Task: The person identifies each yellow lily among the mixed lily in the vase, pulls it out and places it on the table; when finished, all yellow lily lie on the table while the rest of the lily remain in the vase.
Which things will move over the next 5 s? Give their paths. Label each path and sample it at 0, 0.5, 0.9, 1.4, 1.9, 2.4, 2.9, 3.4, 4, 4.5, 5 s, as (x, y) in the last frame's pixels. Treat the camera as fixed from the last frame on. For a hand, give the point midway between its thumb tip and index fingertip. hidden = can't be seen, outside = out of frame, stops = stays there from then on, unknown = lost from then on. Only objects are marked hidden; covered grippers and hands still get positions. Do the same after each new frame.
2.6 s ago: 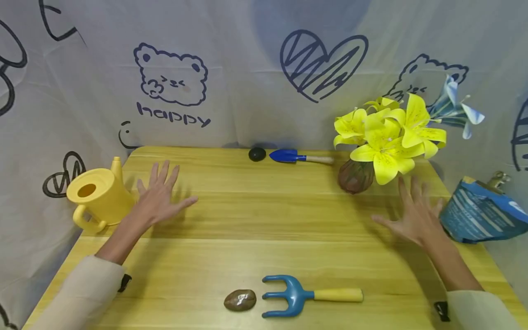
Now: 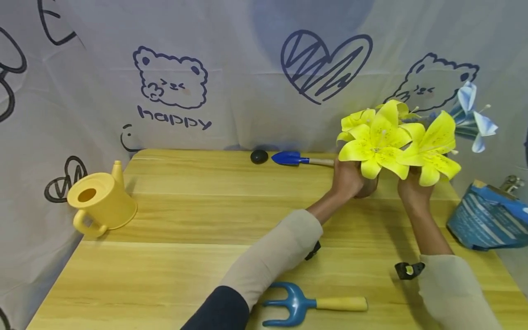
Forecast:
yellow lily: (377, 144) (376, 139) (375, 132) (255, 138) (192, 172) (178, 178) stops
yellow lily: (357, 122) (357, 122) (357, 122) (357, 122) (357, 122) (357, 122) (357, 122) (357, 122) (357, 122) (358, 134) (358, 129)

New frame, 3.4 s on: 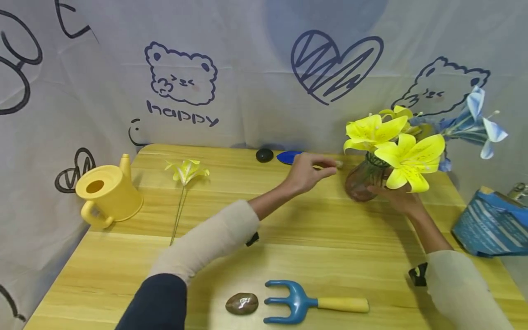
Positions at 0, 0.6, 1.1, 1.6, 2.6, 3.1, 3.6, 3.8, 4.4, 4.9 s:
yellow lily: (371, 134) (371, 134) (370, 130) (370, 126) (345, 100) (277, 122) (224, 183) (219, 185) (219, 182) (219, 180)
left hand: (330, 168) (366, 155) (369, 154) (370, 151) (352, 127) (278, 156) (221, 204) (217, 206) (242, 182) (357, 165)
right hand: (362, 181) (368, 185) (368, 183) (381, 157) unknown

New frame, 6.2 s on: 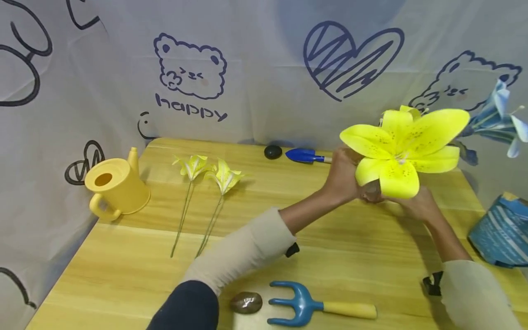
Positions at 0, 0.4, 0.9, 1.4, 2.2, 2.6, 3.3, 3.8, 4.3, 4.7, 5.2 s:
yellow lily: (402, 152) (303, 152) (270, 181) stops
yellow lily: (378, 135) (378, 135) (378, 135) (378, 135) (378, 135) (383, 136) (372, 121) (370, 81) (324, 183) (310, 192) (321, 194)
left hand: (373, 159) (296, 170) (260, 200) (256, 202) (363, 165) (381, 157) (375, 146) (373, 118) (308, 203) (294, 211) (318, 193)

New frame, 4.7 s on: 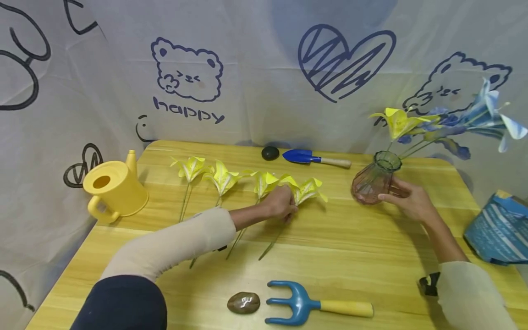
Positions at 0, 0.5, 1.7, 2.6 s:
yellow lily: (399, 123) (399, 123) (396, 110) hidden
left hand: (291, 211) (314, 193) (381, 141) unknown

